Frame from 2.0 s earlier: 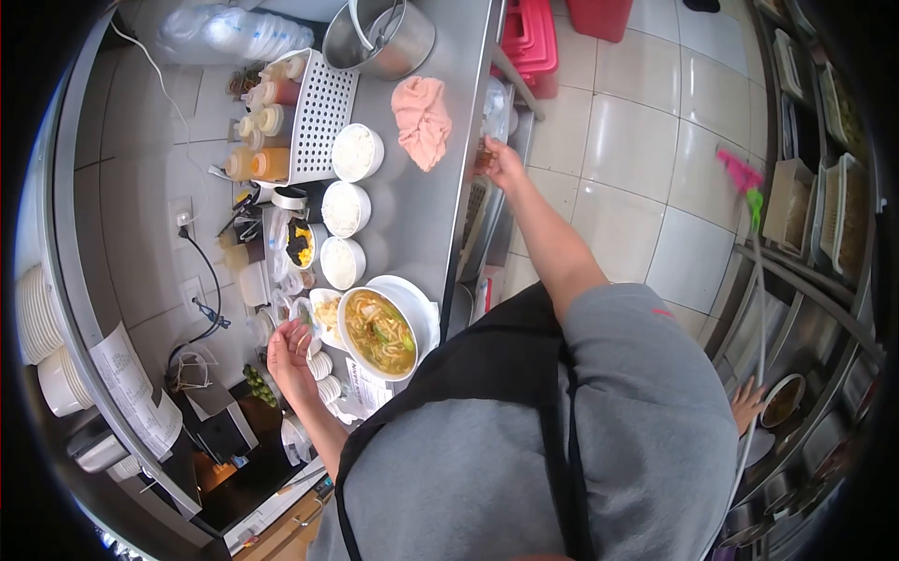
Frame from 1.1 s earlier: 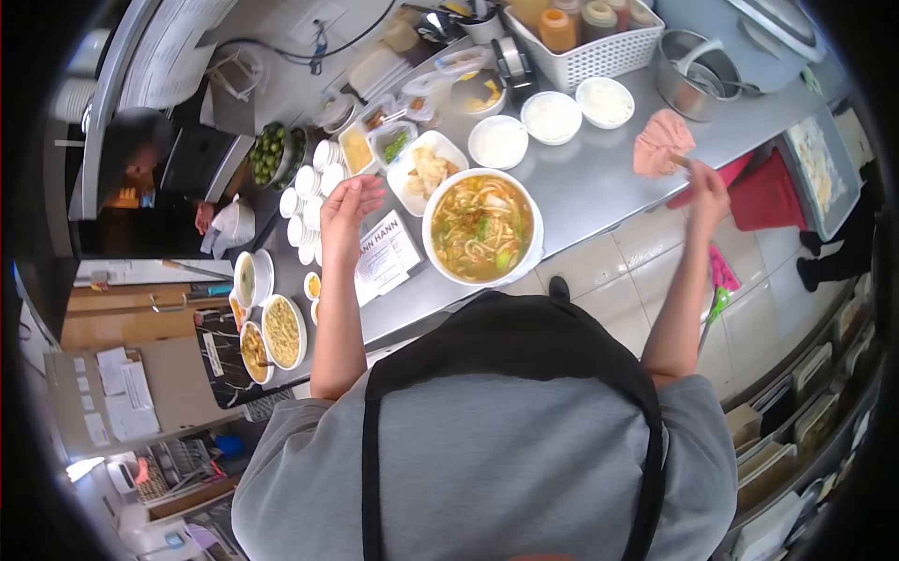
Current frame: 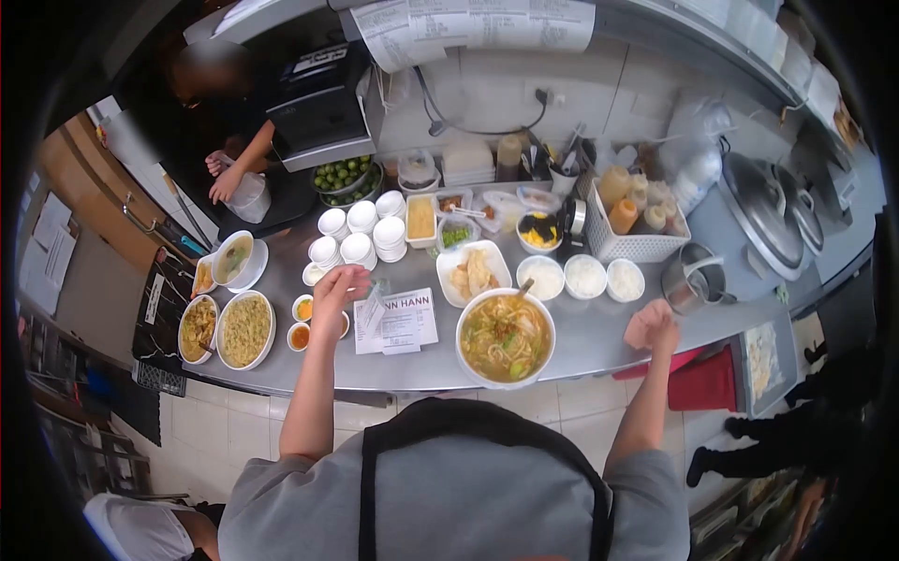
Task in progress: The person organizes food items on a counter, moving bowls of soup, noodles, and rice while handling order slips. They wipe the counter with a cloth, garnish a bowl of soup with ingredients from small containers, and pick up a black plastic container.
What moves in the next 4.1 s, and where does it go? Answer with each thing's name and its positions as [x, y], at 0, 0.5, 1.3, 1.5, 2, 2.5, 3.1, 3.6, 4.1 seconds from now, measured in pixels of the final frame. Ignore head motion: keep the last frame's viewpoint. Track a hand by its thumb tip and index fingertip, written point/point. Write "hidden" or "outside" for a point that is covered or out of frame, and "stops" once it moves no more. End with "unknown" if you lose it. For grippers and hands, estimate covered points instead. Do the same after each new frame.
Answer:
pink cloth: [646, 325] [624, 328] [644, 320] [647, 321] [593, 362] [614, 334] [615, 334] [618, 332] [586, 360]
left hand: [349, 265]/[361, 265] [453, 151]/[458, 142] [540, 63]/[521, 59] [516, 86]/[501, 83] [326, 285]/[328, 286] [367, 347]/[365, 351] [386, 347]/[384, 347] [360, 331]/[361, 326] [378, 360]/[384, 355]
right hand: [656, 316]/[663, 313] [633, 328]/[638, 330] [628, 309]/[643, 300] [634, 308]/[649, 300] [591, 346]/[593, 336] [600, 330]/[615, 314] [602, 329]/[615, 316] [602, 324]/[615, 309] [577, 366]/[580, 346]

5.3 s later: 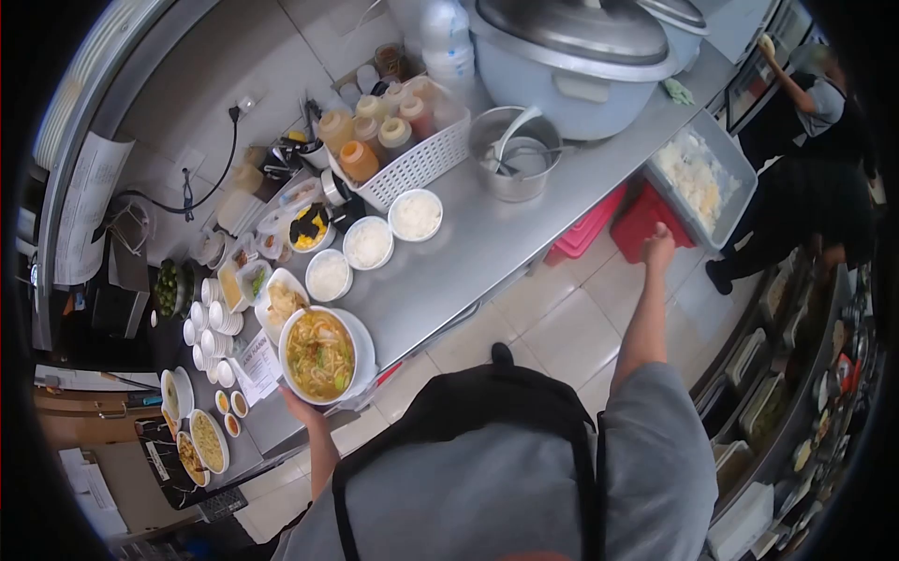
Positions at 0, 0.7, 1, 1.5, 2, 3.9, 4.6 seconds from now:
pink cloth: [657, 244] [524, 235] [465, 213] [519, 231] [604, 178] [617, 156] [610, 153]
left hand: [281, 384]/[293, 370] [281, 381]/[291, 370] [279, 383]/[290, 373] [280, 386]/[295, 382] [279, 384]/[295, 378] [556, 365]/[549, 373] [501, 371]/[490, 370]
right hand: [654, 224]/[653, 219] [522, 244]/[518, 222] [456, 220]/[447, 193] [522, 238]/[508, 218] [593, 174]/[601, 161] [614, 164]/[608, 152] [586, 198]/[570, 184]

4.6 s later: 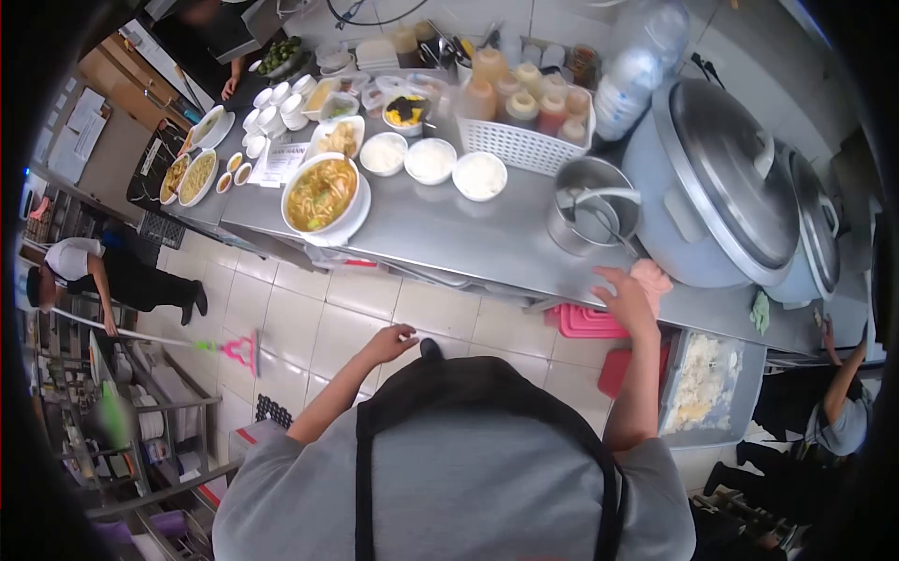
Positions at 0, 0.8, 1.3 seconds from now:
left hand: [416, 337]/[413, 329] [330, 261]/[334, 264] [325, 204]/[333, 204]
right hand: [597, 290]/[599, 269] [563, 73]/[562, 63] [560, 69]/[564, 66]

